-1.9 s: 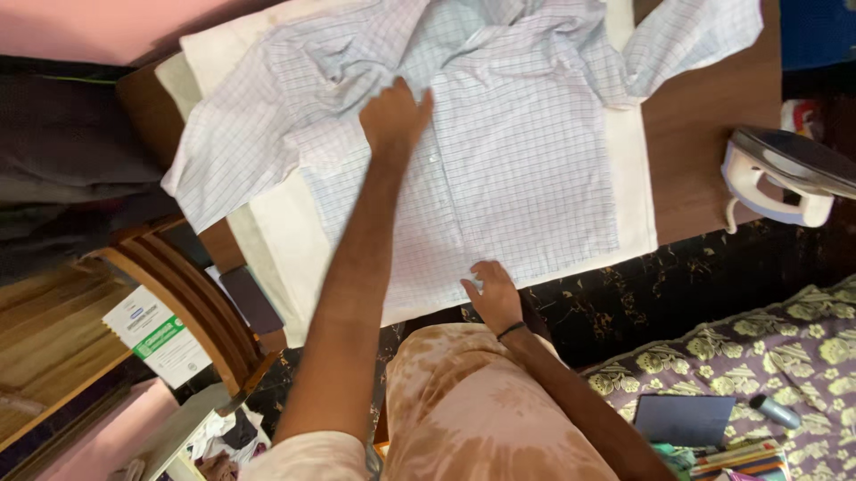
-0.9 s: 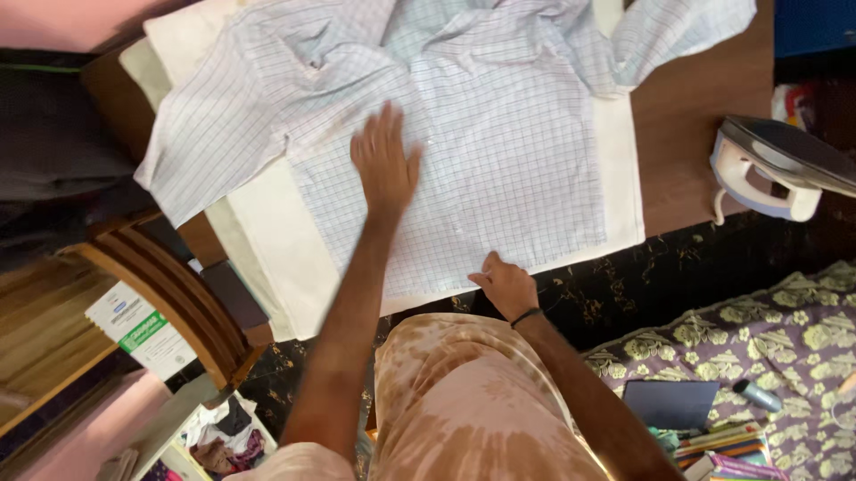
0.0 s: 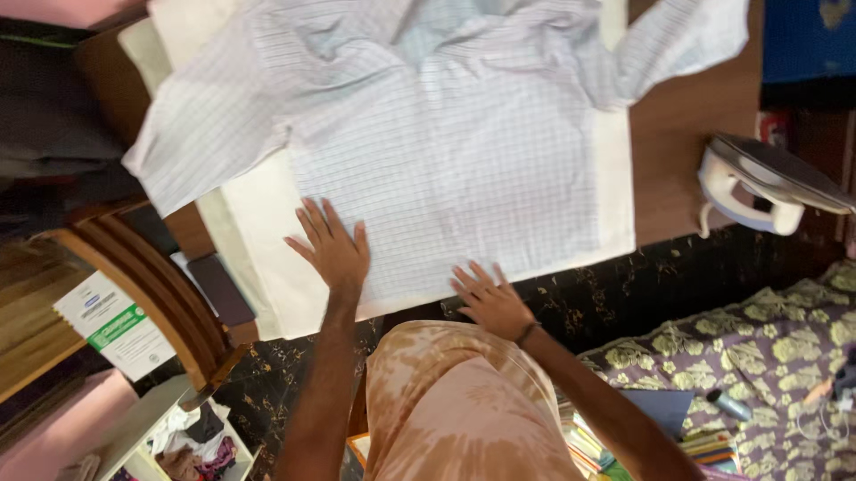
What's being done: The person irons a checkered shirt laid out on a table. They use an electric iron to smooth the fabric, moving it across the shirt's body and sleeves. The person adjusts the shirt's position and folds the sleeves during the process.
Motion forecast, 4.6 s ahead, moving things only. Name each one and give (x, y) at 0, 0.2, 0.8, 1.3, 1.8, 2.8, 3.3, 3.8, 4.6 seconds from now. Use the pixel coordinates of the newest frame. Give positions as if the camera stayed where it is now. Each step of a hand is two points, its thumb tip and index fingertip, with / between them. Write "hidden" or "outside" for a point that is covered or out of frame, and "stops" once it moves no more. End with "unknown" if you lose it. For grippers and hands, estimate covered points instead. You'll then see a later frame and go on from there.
white and blue electric iron: (765, 184) (765, 184) (779, 170) (535, 198) (489, 224) (556, 135) (584, 202) (585, 212) (478, 209)
left hand: (365, 222)/(328, 198) (452, 231)/(428, 192) (465, 236)/(446, 194) (467, 241)/(445, 193) (445, 222)/(440, 189) (441, 224)/(445, 193) (441, 224)/(432, 190) stops
right hand: (460, 309)/(453, 276) (645, 244)/(689, 231) (751, 195)/(775, 180) (526, 204)/(540, 178) (483, 223)/(494, 193) (546, 123)/(568, 104) (579, 195)/(603, 178) (574, 213)/(596, 193) (469, 210)/(484, 178)

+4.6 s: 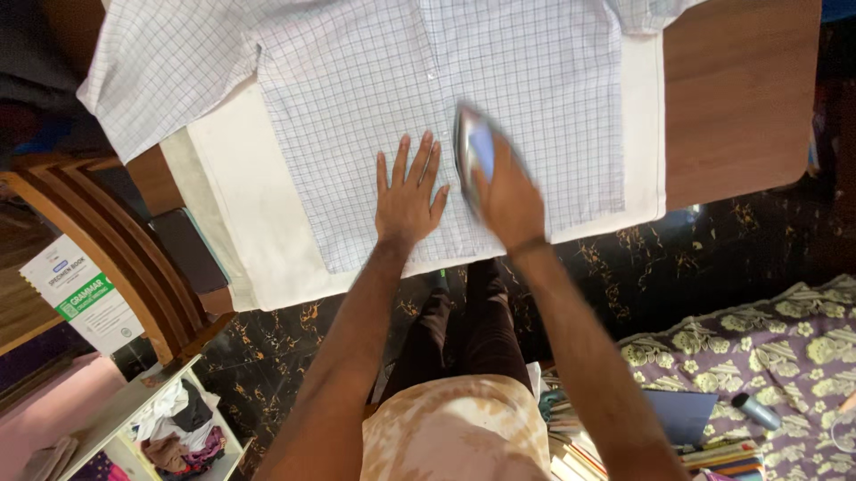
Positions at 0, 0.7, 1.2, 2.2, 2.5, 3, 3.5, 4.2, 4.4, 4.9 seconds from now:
white and blue electric iron: (484, 163) (595, 136) (514, 61) (545, 114) (519, 175) (426, 201) (371, 132) (350, 225) (345, 246) (395, 253)
left hand: (447, 187)/(436, 146) (446, 191)/(435, 151) (442, 194)/(434, 151) (451, 190)/(441, 146) (441, 184)/(428, 141) (311, 181)/(293, 147) (278, 160)/(265, 128) (269, 161)/(249, 125) (266, 162)/(247, 125) (262, 160)/(245, 124)
right hand: (473, 166)/(493, 128) (591, 123)/(614, 104) (504, 57)/(525, 29) (538, 125)/(556, 91) (517, 177)/(534, 145) (424, 216)/(448, 186) (362, 141)/(388, 115) (338, 237)/(365, 209) (335, 257)/(362, 236) (394, 250)/(433, 239)

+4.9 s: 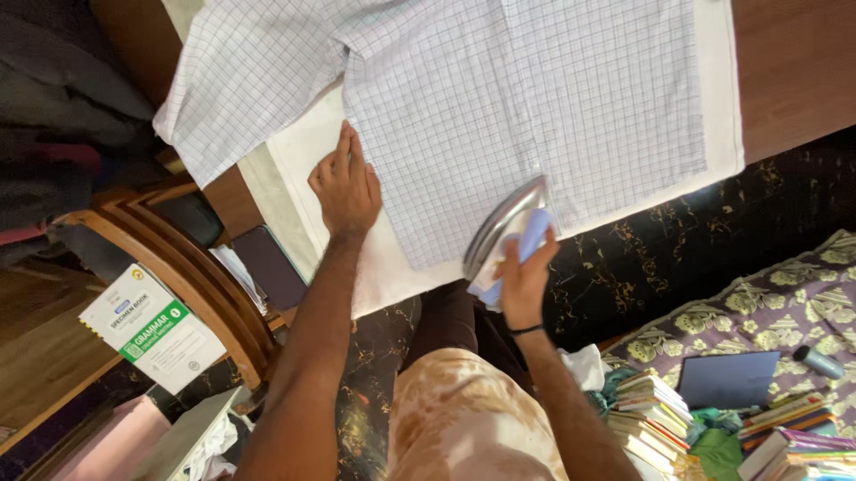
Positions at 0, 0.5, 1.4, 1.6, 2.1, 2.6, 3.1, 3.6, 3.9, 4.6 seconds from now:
white and blue electric iron: (512, 243) (486, 253) (410, 209) (382, 133) (485, 188) (496, 182) (492, 188) (523, 228) (471, 211) (462, 120)
right hand: (515, 239)/(548, 224) (485, 252)/(519, 234) (403, 216)/(409, 176) (384, 148)/(384, 103) (481, 201)/(503, 173) (495, 181)/(532, 164) (487, 186)/(526, 171) (519, 226)/(559, 213) (470, 215)/(500, 186) (456, 135)/(476, 100)

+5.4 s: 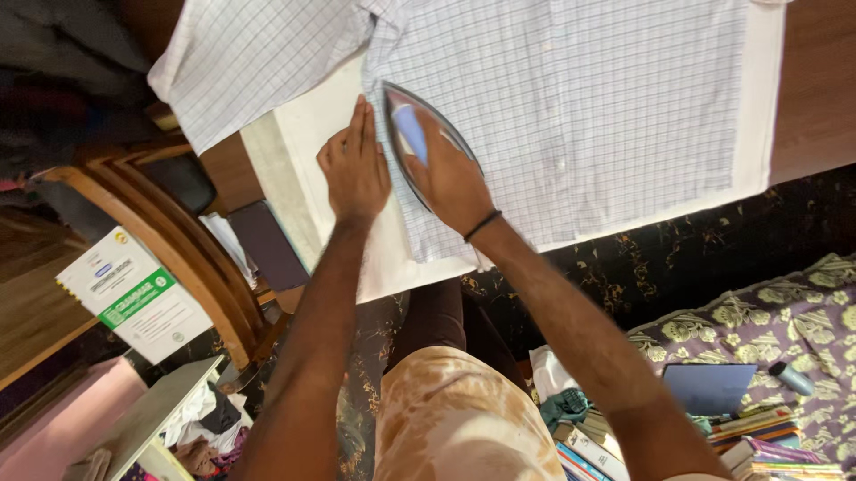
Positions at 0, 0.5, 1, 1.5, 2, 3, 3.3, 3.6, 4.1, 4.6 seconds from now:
white and blue electric iron: (423, 144) (490, 137) (492, 76) (463, 207) (507, 135) (428, 208) (515, 209) (473, 242) (592, 205) (628, 200)
right hand: (443, 123)/(475, 76) (491, 126)/(541, 111) (483, 74)/(528, 34) (457, 226)/(480, 187) (511, 147)/(534, 105) (424, 221)/(433, 174) (502, 216)/(535, 182) (472, 250)/(502, 220) (598, 202)/(643, 189) (647, 196)/(690, 194)

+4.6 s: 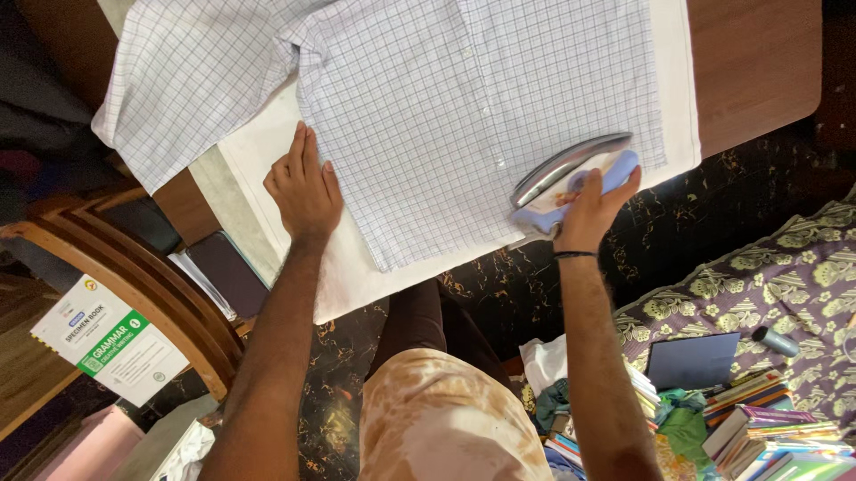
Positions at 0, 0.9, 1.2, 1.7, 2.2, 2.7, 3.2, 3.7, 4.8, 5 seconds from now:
white and blue electric iron: (572, 184) (452, 178) (426, 99) (340, 131) (461, 225) (530, 300) (576, 303) (664, 238) (571, 133) (585, 184)
left hand: (326, 163)/(310, 132) (325, 166)/(304, 133) (327, 172)/(304, 136) (317, 174)/(299, 136) (325, 168)/(296, 135) (408, 283)/(426, 236) (477, 301)/(510, 252) (484, 205)/(460, 166) (460, 178)/(417, 140) (457, 178)/(416, 141)
right hand: (587, 178)/(628, 170) (455, 174)/(474, 135) (423, 102)/(444, 54) (337, 151)/(338, 99) (456, 233)/(472, 203) (548, 303)/(568, 263) (614, 313)/(635, 266) (692, 232)/(703, 185) (574, 138)/(583, 100) (583, 182)/(592, 144)

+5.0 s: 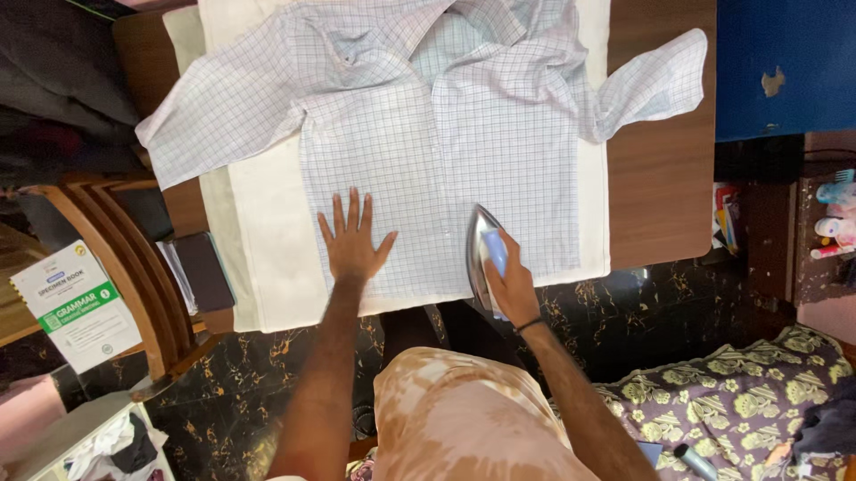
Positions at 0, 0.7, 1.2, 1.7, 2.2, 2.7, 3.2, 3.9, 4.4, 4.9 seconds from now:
white and blue electric iron: (490, 262) (408, 255) (405, 243) (402, 255) (382, 242) (346, 251) (331, 247) (322, 202) (344, 167) (382, 175)
left hand: (395, 234)/(366, 197) (342, 248)/(321, 212) (324, 248)/(314, 214) (316, 245)/(305, 212) (313, 245)/(303, 213) (311, 241)/(302, 208) (308, 241)/(298, 209) (309, 237)/(301, 207) (309, 239)/(310, 208) (308, 235)/(309, 207)
right hand: (486, 260)/(501, 230) (406, 253)/(423, 224) (410, 245)/(426, 218) (406, 254)/(421, 227) (384, 247)/(396, 218) (343, 252)/(354, 221) (323, 258)/(334, 222) (314, 213)/(323, 173) (340, 179)/(354, 141) (384, 179)/(404, 145)

